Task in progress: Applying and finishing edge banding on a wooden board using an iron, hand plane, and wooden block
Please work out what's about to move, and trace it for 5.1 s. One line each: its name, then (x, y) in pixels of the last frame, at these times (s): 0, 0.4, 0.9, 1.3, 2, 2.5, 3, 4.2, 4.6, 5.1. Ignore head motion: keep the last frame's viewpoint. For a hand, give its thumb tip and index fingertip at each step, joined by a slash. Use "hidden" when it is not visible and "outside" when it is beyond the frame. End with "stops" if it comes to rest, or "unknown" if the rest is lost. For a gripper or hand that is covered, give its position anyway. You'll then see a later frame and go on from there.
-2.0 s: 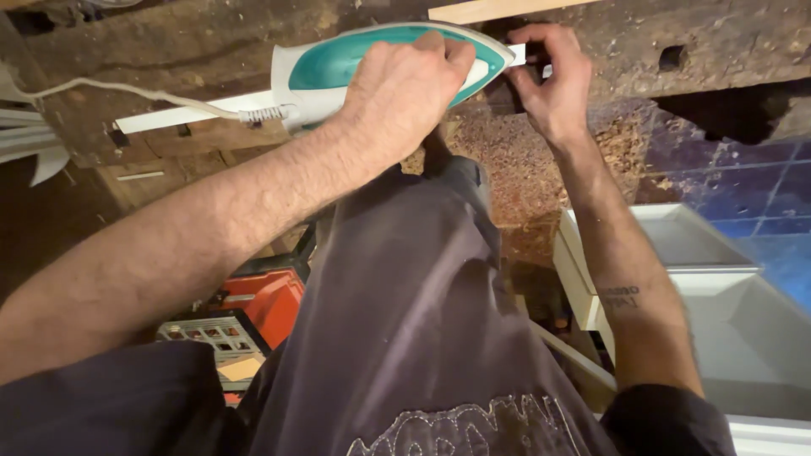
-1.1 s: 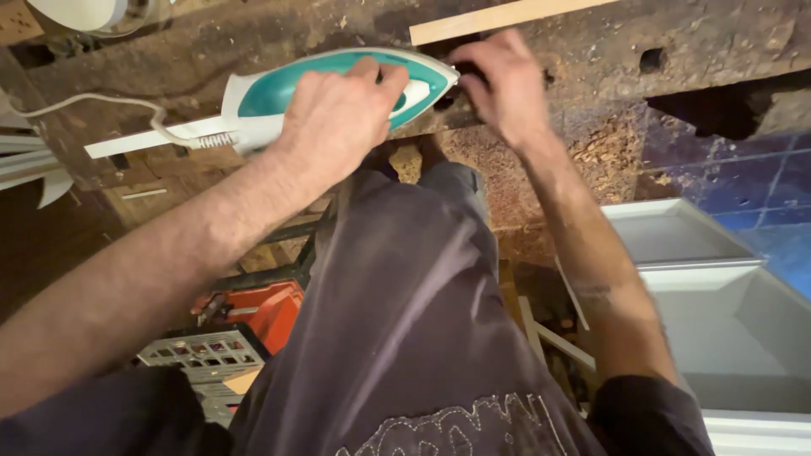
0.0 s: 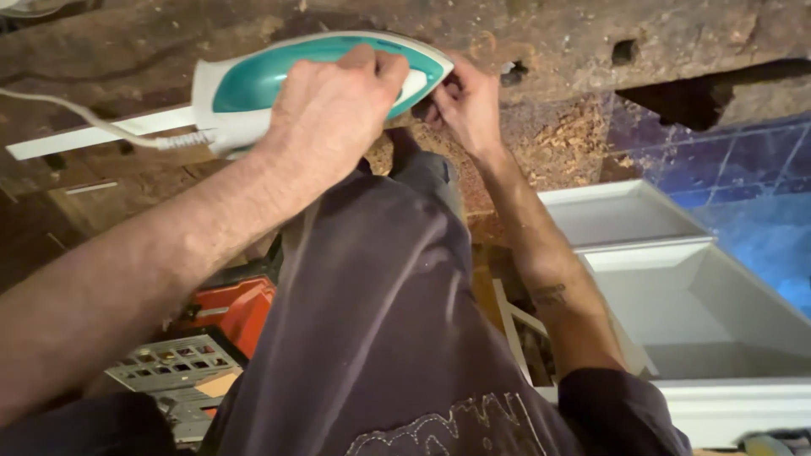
teal and white clothes iron: (310, 89) (320, 93) (325, 86) (322, 81) (317, 89) (307, 74) (309, 71) (309, 73) (313, 77) (289, 95)
wooden board with white edge banding: (228, 114) (241, 109) (275, 103) (271, 97) (251, 106) (215, 102) (215, 100) (207, 102) (212, 103) (176, 115)
left hand: (358, 106)/(376, 69) (380, 103)/(388, 68) (389, 113)/(389, 64) (390, 108)/(387, 62) (387, 94)/(385, 74) (382, 85)/(385, 72) (383, 72)/(389, 67) (383, 76)/(388, 65) (384, 75)/(392, 63) (346, 98)/(357, 68)
right hand: (431, 78)/(422, 56) (439, 81)/(431, 54) (442, 79)/(434, 51) (442, 78)/(435, 42) (439, 80)/(431, 47) (419, 75)/(422, 76) (429, 66)/(433, 79) (428, 65)/(433, 81) (435, 73)/(432, 82) (424, 67)/(417, 50)

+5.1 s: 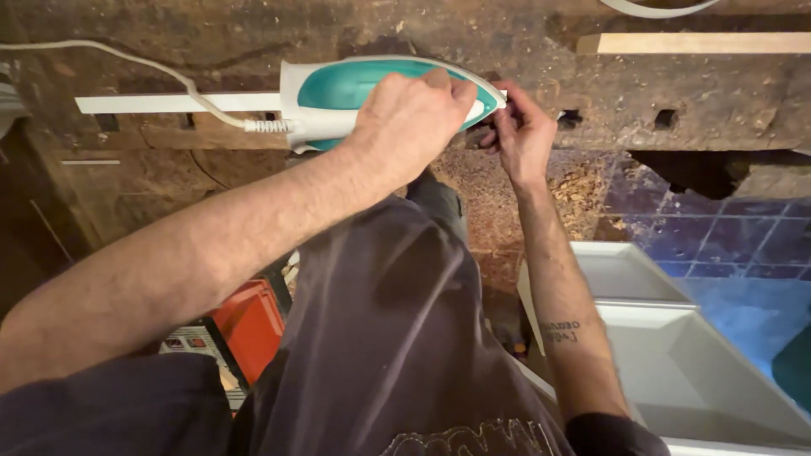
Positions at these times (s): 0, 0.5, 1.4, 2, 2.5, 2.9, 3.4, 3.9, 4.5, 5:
teal and white clothes iron: (383, 104) (358, 106) (309, 106) (284, 107) (260, 108) (240, 108) (211, 109) (179, 110) (130, 110) (134, 111)
wooden board with white edge banding: (285, 103) (282, 103) (267, 100) (275, 99) (279, 98) (281, 97) (289, 97) (299, 100) (307, 97) (312, 98)
left hand: (432, 116)/(450, 92) (400, 119)/(424, 91) (364, 119)/(382, 94) (332, 126)/(354, 96) (307, 128)/(329, 91) (285, 131)/(306, 87) (256, 125)/(276, 83) (233, 134)/(244, 79) (182, 137)/(193, 75) (183, 138)/(194, 75)
right hand: (495, 103)/(491, 87) (489, 99)/(489, 83) (479, 101)/(478, 87) (476, 101)/(478, 87) (471, 101)/(473, 88) (468, 100)/(472, 88) (468, 102)/(473, 86) (478, 102)/(483, 85) stops

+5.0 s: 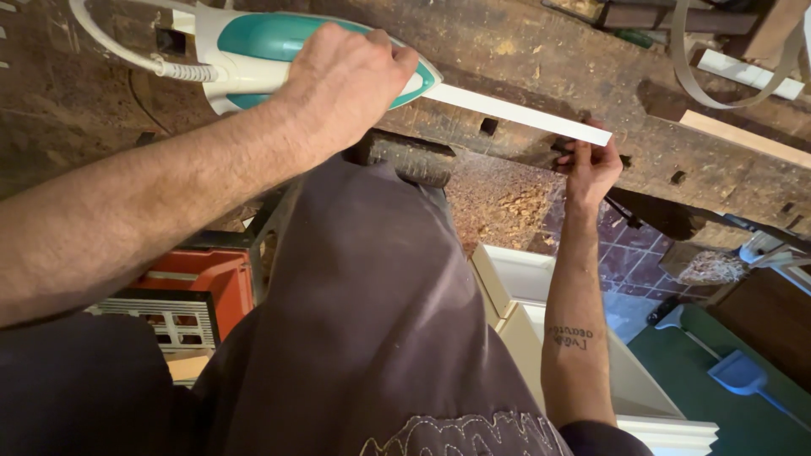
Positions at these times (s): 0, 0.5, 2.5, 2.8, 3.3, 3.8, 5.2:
teal and white clothes iron: (310, 62) (268, 57) outside outside outside outside outside
wooden board with white edge banding: (399, 81) (407, 85) (427, 82) (430, 93) (430, 93) (430, 93) (502, 117)
wooden block with holes: hidden hidden hidden hidden outside outside (251, 87)
left hand: (356, 106)/(398, 46) (314, 94)/(352, 41) outside outside outside outside (260, 138)/(259, 20)
right hand: (581, 134)/(587, 121) (582, 134)/(589, 122) (613, 145)/(619, 128) (616, 5)/outside outside outside (551, 131)/(558, 113)

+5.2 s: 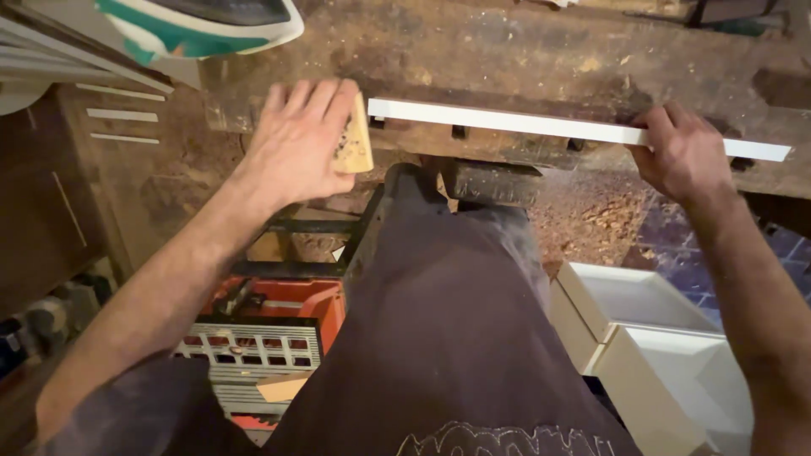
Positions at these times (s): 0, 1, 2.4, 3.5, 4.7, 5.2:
wooden board with white edge banding: (577, 130) (559, 138) (587, 136) (579, 140) (589, 136) (575, 131)
wooden block with holes: (345, 137) (592, 156) (491, 142) (608, 174) (359, 140) (381, 35)
left hand: (352, 179)/(350, 82) (638, 183)/(697, 90) (541, 184)/(557, 97) (653, 192)/(710, 120) (407, 171)/(370, 105) (386, 14)/outside
right hand: (635, 138)/(642, 119) (748, 141)/(776, 124) (771, 145)/(799, 140) (799, 147)/(807, 142) (761, 153)/(786, 148) (724, 175)/(771, 145)

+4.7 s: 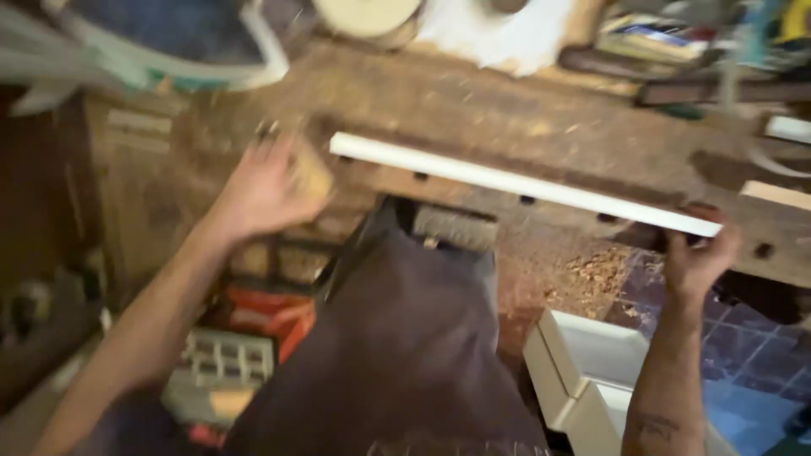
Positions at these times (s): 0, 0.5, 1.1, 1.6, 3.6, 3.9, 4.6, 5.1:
wooden board with white edge banding: (526, 186) (502, 180) (502, 180) (499, 186) outside (390, 422) (484, 297) (446, 171)
wooden block with holes: (302, 171) (325, 81) (316, 84) stops
left hand: (325, 203)/(297, 142) (306, 67)/(313, 48) (315, 193)/(276, 152) (319, 162)/(317, 149) (124, 423)/(26, 422) (144, 378)/(75, 360) unknown
right hand: (672, 216)/(691, 214) (626, 234)/(656, 210) (539, 238)/(563, 194) (681, 232)/(689, 221) unknown

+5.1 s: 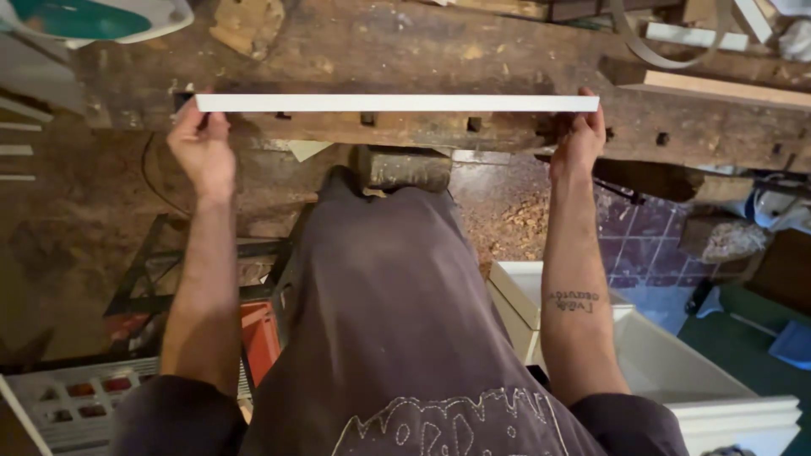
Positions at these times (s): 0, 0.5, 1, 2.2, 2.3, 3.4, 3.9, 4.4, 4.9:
teal and white clothes iron: (101, 19) (101, 19) (101, 19) (325, 134) (374, 117) (396, 106) stops
wooden board with white edge banding: (398, 104) (400, 101) (398, 101) (434, 105) (446, 102) (474, 97) (469, 98) stops
left hand: (219, 108)/(210, 93) (157, 119)/(147, 88) (3, 44)/outside (352, 109)/(326, 75) (400, 114)/(381, 66) (420, 96)/(405, 52) stops
right hand: (573, 113)/(584, 92) (614, 119)/(624, 92) (385, 108)/(386, 91) (460, 110)/(469, 92) (462, 109)/(476, 93) (496, 93)/(495, 88) stops

